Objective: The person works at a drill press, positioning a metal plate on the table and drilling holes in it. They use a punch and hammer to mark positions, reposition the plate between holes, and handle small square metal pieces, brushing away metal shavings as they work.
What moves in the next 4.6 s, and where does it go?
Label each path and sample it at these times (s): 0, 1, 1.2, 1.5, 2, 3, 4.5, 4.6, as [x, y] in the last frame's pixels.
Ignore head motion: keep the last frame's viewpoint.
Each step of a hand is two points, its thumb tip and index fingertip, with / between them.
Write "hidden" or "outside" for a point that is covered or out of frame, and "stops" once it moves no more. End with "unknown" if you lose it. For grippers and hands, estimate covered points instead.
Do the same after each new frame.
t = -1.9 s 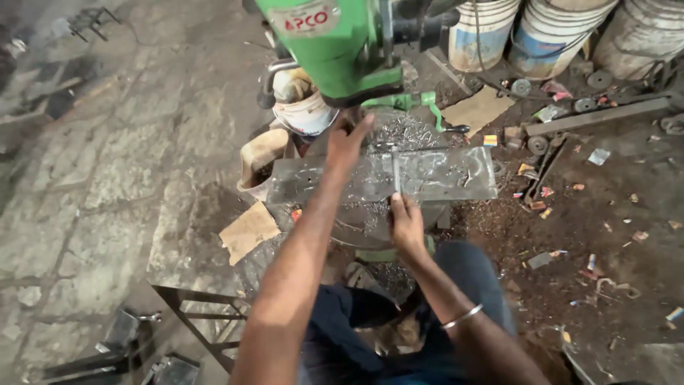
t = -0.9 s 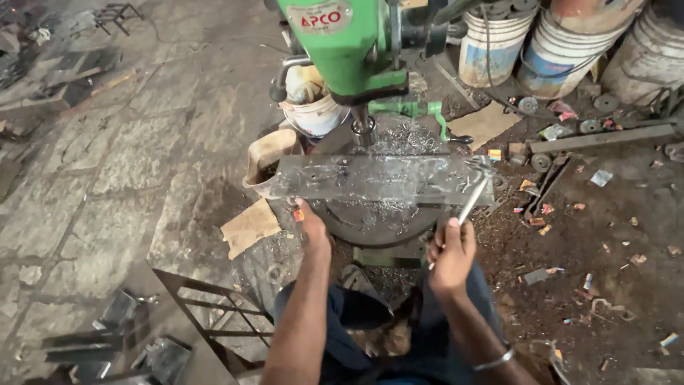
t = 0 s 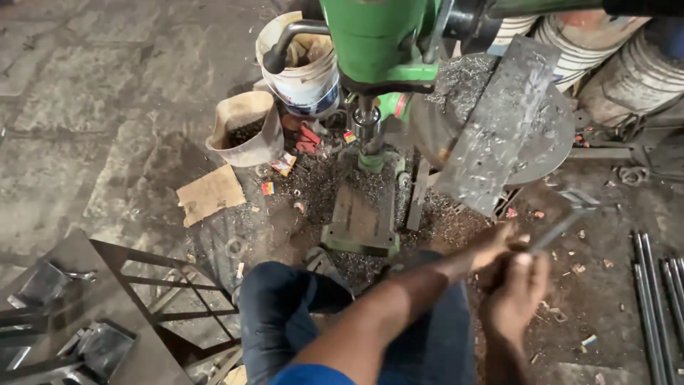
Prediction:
long-handled steel chuck key: [556, 228] [374, 164] [373, 164] [373, 164] [374, 165] [377, 175] [373, 182] [372, 184]
steel drill chuck: [366, 123] [347, 108] [352, 104] [352, 111] [357, 115] [356, 126] [359, 143] [361, 143]
left hand: [529, 237]/[522, 233] [361, 113]/[353, 114] [378, 123]/[358, 102] [388, 153]/[344, 102] [380, 145]/[338, 100] [366, 123]/[361, 120] [377, 128]/[365, 118] [381, 136]/[379, 125]
right hand: [521, 255]/[511, 250] [368, 183]/[360, 196] [364, 181]/[356, 191] [350, 178]/[351, 175] [367, 176]/[345, 191] [374, 193]/[363, 210] [370, 198]/[355, 215] [378, 202]/[362, 222]

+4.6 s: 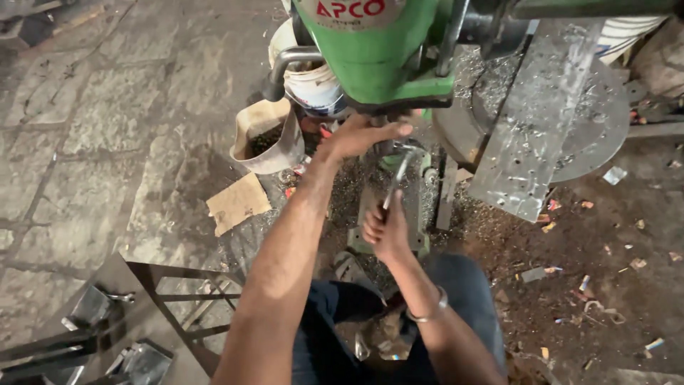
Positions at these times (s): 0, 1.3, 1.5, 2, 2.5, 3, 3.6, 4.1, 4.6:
long-handled steel chuck key: [398, 178] hidden hidden hidden [424, 168] [346, 265] [108, 315] [118, 306] [129, 295]
steel drill chuck: [385, 139] [393, 126] [396, 131] [390, 112] [381, 134] stops
left hand: [406, 129]/[401, 116] [425, 165]/[375, 118] [424, 157]/[383, 119] [426, 121]/[379, 98] [420, 147]/[364, 112] [370, 269]/[373, 288] [144, 307]/[106, 312] [196, 287]/[182, 282] [287, 308]/[279, 297]
right hand: [405, 195]/[389, 218] [388, 186]/[378, 194] [393, 184]/[383, 199] [384, 186]/[379, 189] [417, 179]/[403, 191] [378, 308]/[376, 281] [426, 285]/[422, 272] outside [614, 118]/[596, 118]

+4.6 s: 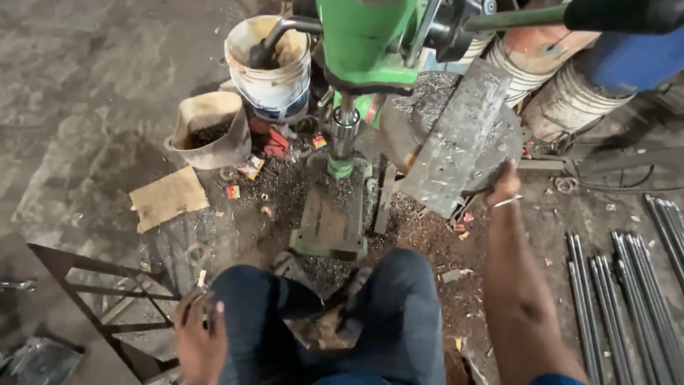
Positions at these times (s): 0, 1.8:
round drill press table: [451, 133] [335, 176]
left hand: [220, 307]/[211, 296] [270, 208]/[278, 205]
right hand: [507, 159]/[495, 158] [674, 180]/[607, 190]

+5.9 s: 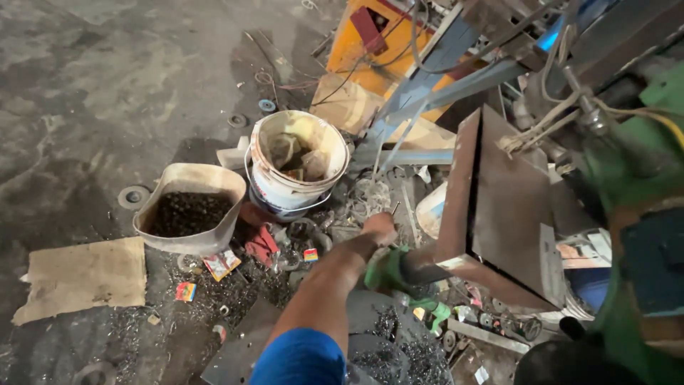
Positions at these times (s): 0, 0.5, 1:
left hand: [398, 226]/[388, 225] [380, 182]/[374, 180] [485, 148]/[484, 138]

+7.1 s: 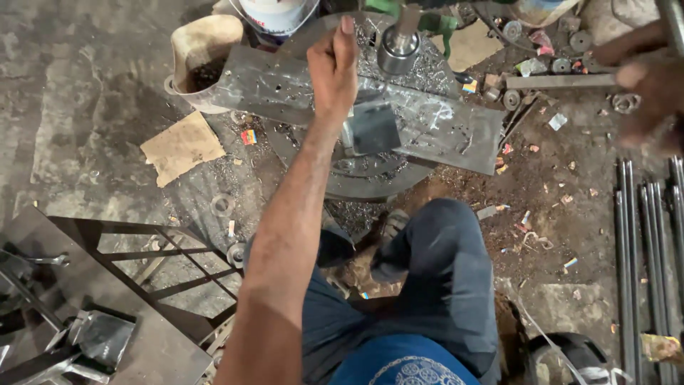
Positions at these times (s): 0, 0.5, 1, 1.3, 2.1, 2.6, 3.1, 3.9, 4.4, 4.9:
steel feed lever with black grip: hidden hidden hidden [651, 130] [607, 94] [597, 77] [594, 75] [600, 85] [595, 86] [586, 81]
left hand: [345, 20]/[345, 59] [345, 21]/[344, 57] [342, 21]/[342, 58] [343, 20]/[345, 53] [339, 28]/[344, 61] [347, 24]/[340, 58] [341, 14]/[340, 50] [341, 9]/[344, 45] stops

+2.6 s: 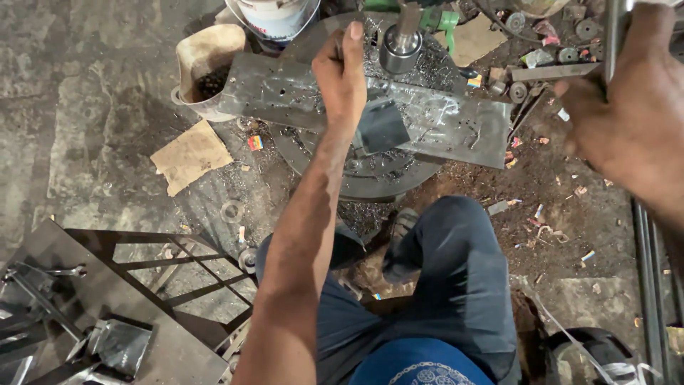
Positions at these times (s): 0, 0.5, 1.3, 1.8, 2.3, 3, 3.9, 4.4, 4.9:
steel feed lever with black grip: [615, 70] [612, 67] [618, 78] [613, 78] [602, 74] [601, 76] [599, 75] [596, 73] [594, 72]
left hand: [354, 27]/[348, 61] [348, 18]/[347, 54] [348, 12]/[351, 49] [351, 15]/[355, 53] [352, 14]/[355, 51] [349, 10]/[351, 47] [352, 11]/[352, 48] stops
right hand: [565, 78]/[621, 37] [579, 79]/[604, 66] [590, 87]/[622, 78] [581, 87]/[611, 74] [577, 83]/[598, 74] [578, 83]/[600, 74] [577, 78]/[602, 75] [574, 78]/[594, 71] [575, 77]/[596, 70]

